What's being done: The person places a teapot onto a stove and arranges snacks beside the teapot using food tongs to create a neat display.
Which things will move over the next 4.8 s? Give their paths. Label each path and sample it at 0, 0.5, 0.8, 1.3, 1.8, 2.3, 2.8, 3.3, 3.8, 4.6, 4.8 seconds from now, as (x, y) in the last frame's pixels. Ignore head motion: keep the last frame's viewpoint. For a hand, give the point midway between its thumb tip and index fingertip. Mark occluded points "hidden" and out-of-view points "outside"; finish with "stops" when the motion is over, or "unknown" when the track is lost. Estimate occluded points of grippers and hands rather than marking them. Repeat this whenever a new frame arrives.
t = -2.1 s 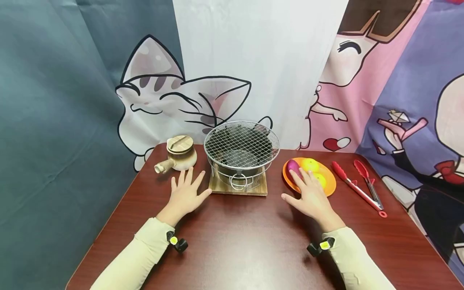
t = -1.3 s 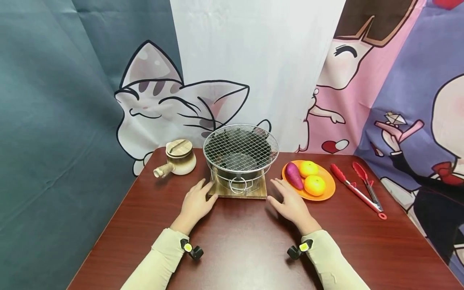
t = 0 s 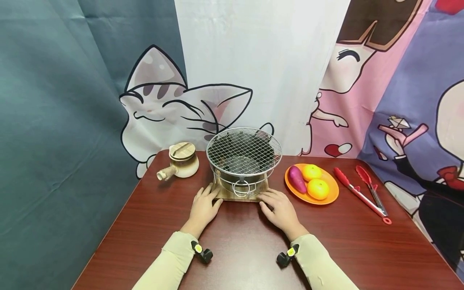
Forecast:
left hand: (220, 194) (220, 194) (220, 194) (217, 193) (201, 178) (178, 167) (172, 166) (172, 168) (172, 170) stops

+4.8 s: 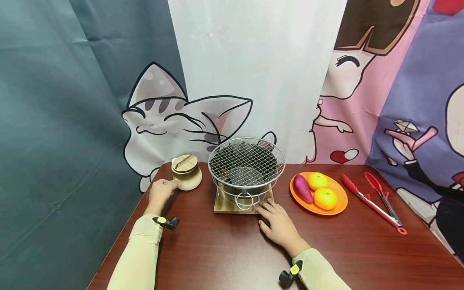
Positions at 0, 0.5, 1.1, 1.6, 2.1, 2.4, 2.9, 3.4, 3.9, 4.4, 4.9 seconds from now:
beige and brown ceramic teapot with wooden lid: (186, 174) (185, 173) (186, 173) (186, 173) (186, 173) (186, 173) (185, 172) (185, 171) (184, 169) (183, 166) (181, 165)
left hand: (174, 185) (174, 185) (174, 184) (173, 183) (174, 183) (174, 182) (172, 181) (172, 181) (171, 179) (170, 178) (168, 175)

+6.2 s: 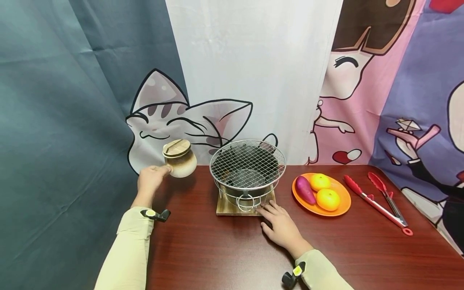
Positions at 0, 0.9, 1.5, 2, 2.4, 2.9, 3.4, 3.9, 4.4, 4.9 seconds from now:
beige and brown ceramic teapot with wooden lid: (179, 160) (178, 154) (176, 148) (174, 143) (173, 141) (173, 136) (181, 135) (189, 132) (196, 131) (204, 130)
left hand: (166, 170) (163, 164) (160, 160) (158, 155) (157, 152) (158, 147) (165, 144) (173, 142) (181, 141) (188, 140)

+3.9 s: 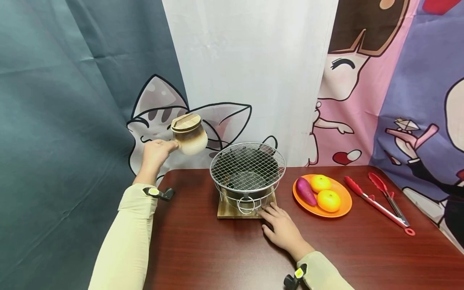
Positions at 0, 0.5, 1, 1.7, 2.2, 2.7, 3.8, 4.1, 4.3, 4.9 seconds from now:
beige and brown ceramic teapot with wooden lid: (189, 135) (196, 134) (203, 133) (215, 134) (221, 133) (226, 134) (230, 140) stops
left hand: (173, 145) (181, 144) (188, 143) (200, 142) (206, 142) (210, 144) (216, 149) stops

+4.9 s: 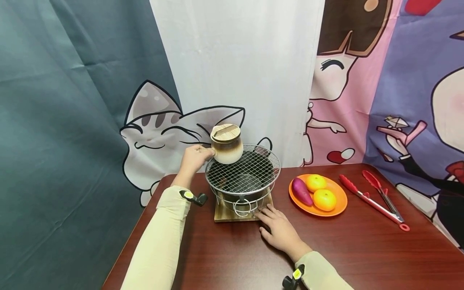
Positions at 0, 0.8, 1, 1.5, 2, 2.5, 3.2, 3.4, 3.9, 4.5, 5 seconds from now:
left hand: (210, 154) (209, 152) (208, 152) (207, 152) (207, 143) (225, 135) (231, 140) (230, 139) (229, 138) (229, 136) (209, 142)

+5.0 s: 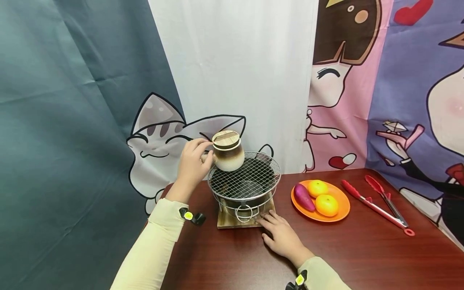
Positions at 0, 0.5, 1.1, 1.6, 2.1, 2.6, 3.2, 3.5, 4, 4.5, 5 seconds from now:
left hand: (210, 148) (197, 168) (200, 190) (210, 205) (221, 216) (229, 220) (233, 224) (234, 227) stops
right hand: (260, 228) (260, 229) (260, 229) (260, 229) (260, 229) (260, 229) (259, 229) (260, 229) (262, 227) (263, 226) (278, 218)

